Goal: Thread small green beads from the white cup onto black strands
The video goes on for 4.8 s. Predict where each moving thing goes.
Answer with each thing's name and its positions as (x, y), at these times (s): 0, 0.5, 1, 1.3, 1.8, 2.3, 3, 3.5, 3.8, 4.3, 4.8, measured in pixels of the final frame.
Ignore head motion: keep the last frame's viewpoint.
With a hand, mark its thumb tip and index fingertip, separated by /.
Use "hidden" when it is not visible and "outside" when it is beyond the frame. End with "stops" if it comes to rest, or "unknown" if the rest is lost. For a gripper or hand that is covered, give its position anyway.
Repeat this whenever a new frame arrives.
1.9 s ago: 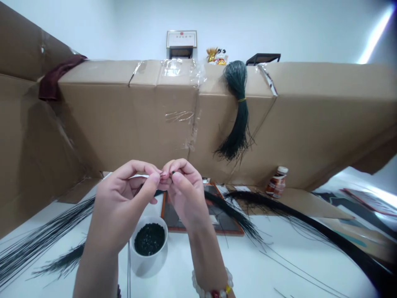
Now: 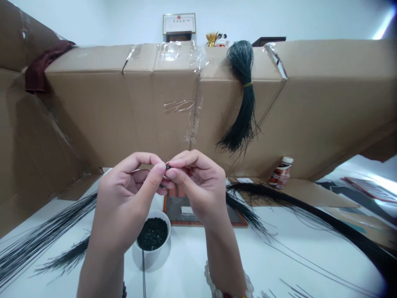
pair of thin black strands: (143, 257) (140, 256) (138, 253) (136, 252) (136, 251) (133, 249) (138, 231) (144, 227) (157, 214) (147, 219) (151, 215)
small green bead: (167, 166) (168, 162) (167, 162) (166, 163) (165, 163) (161, 167) (160, 163) hidden hidden hidden hidden
left hand: (165, 163)/(165, 169) (163, 161)/(163, 166) (160, 163)/(162, 169) (159, 164)/(161, 169) (161, 165)/(161, 169) (157, 168)/(158, 172) (158, 162)/(156, 163) (162, 167)/(163, 168) (166, 172)/(164, 172) (166, 165)/(164, 168) (156, 158)/(156, 165)
right hand: (165, 167)/(171, 168) (166, 161)/(168, 162) (165, 161)/(167, 162) (164, 161)/(166, 162) (163, 162)/(165, 163) (159, 170)/(163, 168) (161, 164)/(162, 162) (166, 163)/(168, 173) (175, 159)/(175, 166) (166, 161)/(169, 169) (149, 167)/(151, 178)

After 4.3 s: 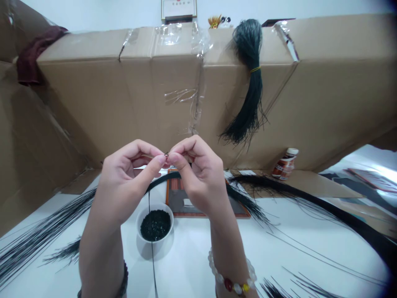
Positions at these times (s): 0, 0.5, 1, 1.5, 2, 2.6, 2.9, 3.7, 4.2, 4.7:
pair of thin black strands: (150, 211) (154, 207) (162, 207) (126, 226) (128, 223) (124, 228) (135, 251) (141, 249) (142, 249) (149, 249)
small green bead: hidden hidden hidden hidden hidden hidden (180, 153) (172, 153) (168, 151) (163, 150)
left hand: (169, 156)/(166, 159) (158, 149)/(158, 155) (165, 145)/(163, 152) (133, 154)/(133, 158) (153, 157)/(147, 167) (148, 152)/(147, 160) (150, 147)/(149, 157) (159, 154)/(156, 166) (160, 155)/(155, 166) (161, 146)/(154, 161)
right hand: (168, 151)/(173, 159) (151, 158)/(153, 169) (150, 168)/(158, 169) (150, 210)/(152, 207) (150, 218)/(153, 213) (150, 191)/(155, 193) (178, 145)/(176, 156) (171, 144)/(168, 156) (164, 152)/(163, 158) (163, 152)/(164, 149)

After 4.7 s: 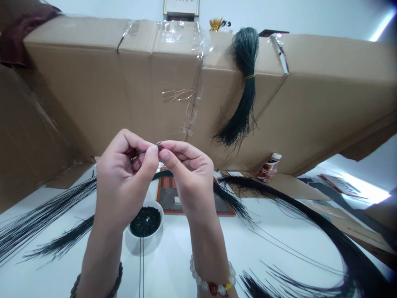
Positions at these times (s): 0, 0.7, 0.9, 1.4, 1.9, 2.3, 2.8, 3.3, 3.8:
pair of thin black strands: (141, 242) (145, 227) (140, 228) (131, 240) (134, 217) (114, 223) (118, 227) (122, 224) (117, 256)
small green bead: hidden hidden hidden hidden hidden hidden hidden (199, 153) (170, 160)
left hand: (157, 143)/(150, 158) (159, 147)/(155, 158) (157, 149)/(153, 160) (160, 147)/(158, 155) (137, 150)/(127, 144) (108, 142)/(104, 149) (125, 146)/(119, 148) (140, 144)/(134, 156) (154, 160)/(151, 173)
right hand: (159, 149)/(161, 146) (160, 147)/(162, 147) (158, 151)/(160, 149) (160, 150)/(161, 152) (151, 156)/(148, 161) (131, 216)/(135, 209) (138, 198)/(138, 198) (196, 150)/(192, 160) (168, 156)/(168, 164)

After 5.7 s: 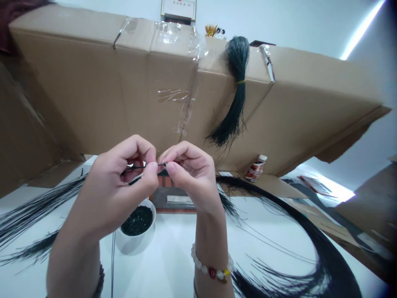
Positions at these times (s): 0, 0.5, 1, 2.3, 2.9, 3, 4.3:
pair of thin black strands: (114, 240) (119, 241) (116, 234) (119, 232) (120, 230) (120, 230) (127, 228)
small green bead: (164, 165) (168, 164) (163, 158) (159, 148) (157, 145) (157, 145) hidden
left hand: (153, 164)/(151, 172) (154, 166)/(152, 172) (154, 159)/(151, 168) (152, 147)/(149, 154) (155, 143)/(152, 149) (154, 143)/(152, 149) (144, 141)/(145, 147)
right hand: (163, 163)/(167, 165) (166, 162)/(168, 163) (162, 156)/(162, 161) (160, 145)/(159, 149) (158, 143)/(159, 150) (158, 143)/(159, 150) (154, 145)/(155, 148)

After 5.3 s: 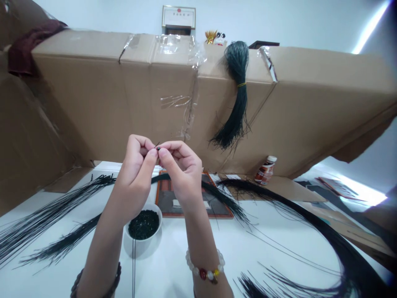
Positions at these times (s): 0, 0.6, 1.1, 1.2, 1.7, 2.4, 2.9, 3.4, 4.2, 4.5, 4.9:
pair of thin black strands: (134, 240) (139, 245) (148, 207) (146, 209) (148, 213) (150, 211) (147, 212) (145, 211) (142, 210) (139, 214) (134, 239)
right hand: (158, 148)/(157, 149) (161, 148)/(162, 153) (165, 145)/(165, 153) (164, 144)/(166, 153) (163, 145)/(163, 152) (161, 146)/(162, 152) (161, 147)/(162, 153) (156, 148)/(158, 154) (162, 148)/(162, 152) (161, 149)/(162, 151) (155, 155)/(158, 154)

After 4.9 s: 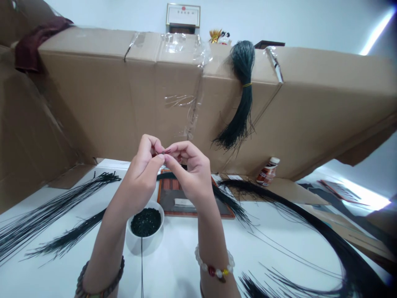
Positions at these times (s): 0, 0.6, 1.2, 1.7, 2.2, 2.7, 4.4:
pair of thin black strands: (141, 236) (135, 210) (136, 209) (142, 234) (142, 235) (145, 234) (116, 221)
left hand: (160, 152)/(161, 155) (147, 143)/(143, 147) (149, 147)/(149, 150) (159, 148)/(161, 153) (162, 147)/(162, 154) (161, 147)/(161, 157) (135, 144)/(137, 147)
right hand: (162, 154)/(165, 153) (169, 153)/(167, 153) (161, 148)/(161, 144) (166, 148)/(164, 149) (167, 148)/(168, 152) (166, 147)/(167, 151) unknown

